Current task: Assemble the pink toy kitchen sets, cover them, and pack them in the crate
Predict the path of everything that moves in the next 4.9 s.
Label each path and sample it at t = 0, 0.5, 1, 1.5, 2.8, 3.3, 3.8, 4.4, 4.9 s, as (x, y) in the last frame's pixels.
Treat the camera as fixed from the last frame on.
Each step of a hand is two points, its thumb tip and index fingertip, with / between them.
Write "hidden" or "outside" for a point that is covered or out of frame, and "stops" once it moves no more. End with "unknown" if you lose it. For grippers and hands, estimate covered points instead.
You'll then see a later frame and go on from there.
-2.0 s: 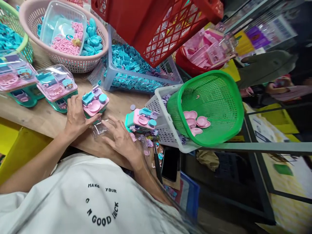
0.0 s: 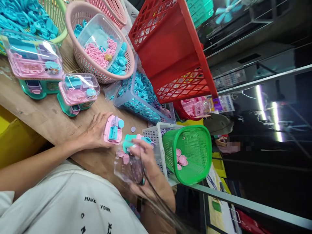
pink and teal toy kitchen set: (114, 130) (117, 136) (117, 136) (118, 136) (116, 136) (116, 136) (116, 136) (117, 135) (112, 113)
clear plastic cover: (128, 168) (120, 133) (120, 132) (120, 132) (119, 133) (119, 133) (118, 133) (119, 133) (119, 110)
left hand: (114, 144)/(114, 114) (118, 149)/(115, 120) (117, 148)/(116, 119) (118, 149)/(116, 119) (116, 146)/(114, 120) (116, 147)/(114, 120) (115, 146)/(114, 121) (116, 147)/(115, 120) (114, 129)/(109, 104)
right hand: (124, 177)/(123, 146) (114, 148)/(113, 121) (114, 147)/(113, 121) (114, 148)/(112, 121) (115, 149)/(110, 123) (115, 150)/(112, 125) (117, 149)/(106, 123) (115, 149)/(109, 122) (106, 114)/(121, 95)

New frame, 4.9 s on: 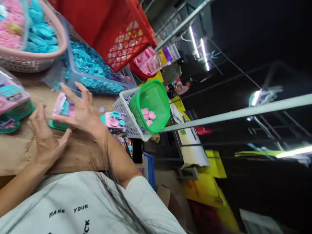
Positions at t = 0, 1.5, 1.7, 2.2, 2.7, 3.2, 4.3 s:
pink and teal toy kitchen set: (63, 110) (59, 104) stops
clear plastic cover: (67, 104) (61, 94) stops
pink and teal toy kitchen set: (114, 121) hidden (79, 145) (99, 140) (99, 141) stops
clear plastic cover: hidden (102, 138) (104, 142) (112, 149) (103, 141) stops
right hand: (54, 116)/(61, 86) (101, 152)/(95, 127) (103, 154)/(97, 130) (108, 156)/(106, 125) (102, 154)/(94, 126) (103, 154)/(92, 127) (103, 156)/(90, 128)

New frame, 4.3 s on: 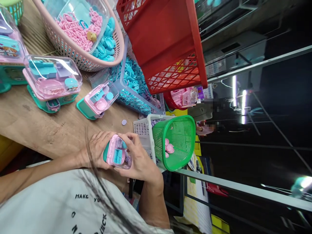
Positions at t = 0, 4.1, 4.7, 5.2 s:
pink and teal toy kitchen set: (96, 103) hidden (135, 215) (134, 206)
clear plastic cover: (103, 96) hidden (141, 222) (138, 210)
pink and teal toy kitchen set: (116, 152) outside (124, 224) (128, 200)
clear plastic cover: (122, 153) outside (124, 222) (128, 199)
right hand: (116, 167)/(117, 135) outside (124, 226)/outside (126, 200)/(128, 206)

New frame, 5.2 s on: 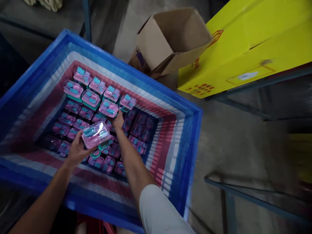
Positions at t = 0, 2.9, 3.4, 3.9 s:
pink and teal toy kitchen set: (96, 137) (125, 113) (120, 117) (120, 117)
clear plastic cover: (96, 134) (125, 112) (120, 115) (120, 115)
left hand: (98, 147)/(89, 131) (121, 114)/(115, 111) unknown
right hand: (108, 117)/(116, 110) (121, 119)/(126, 118) (114, 145)/(115, 141) unknown

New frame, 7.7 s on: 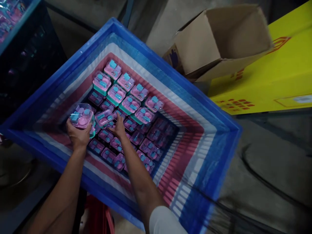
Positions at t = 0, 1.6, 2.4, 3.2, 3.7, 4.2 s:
covered pink toy kitchen set: (105, 118) (95, 95) stops
covered pink toy kitchen set: (82, 118) (90, 117) (112, 107) (108, 106) stops
left hand: (91, 124)/(72, 117) (97, 124)/(81, 113) (107, 131)/(99, 120) (110, 134)/(107, 126) (97, 194)/(90, 176) unknown
right hand: (106, 127)/(115, 112) (99, 107)/(101, 100) (109, 112)/(119, 105) (109, 113)/(117, 109) unknown

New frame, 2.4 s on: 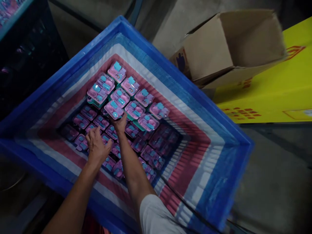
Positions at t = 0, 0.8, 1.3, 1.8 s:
left hand: (109, 139)/(100, 127) (111, 142)/(108, 133) outside/(88, 208) unknown

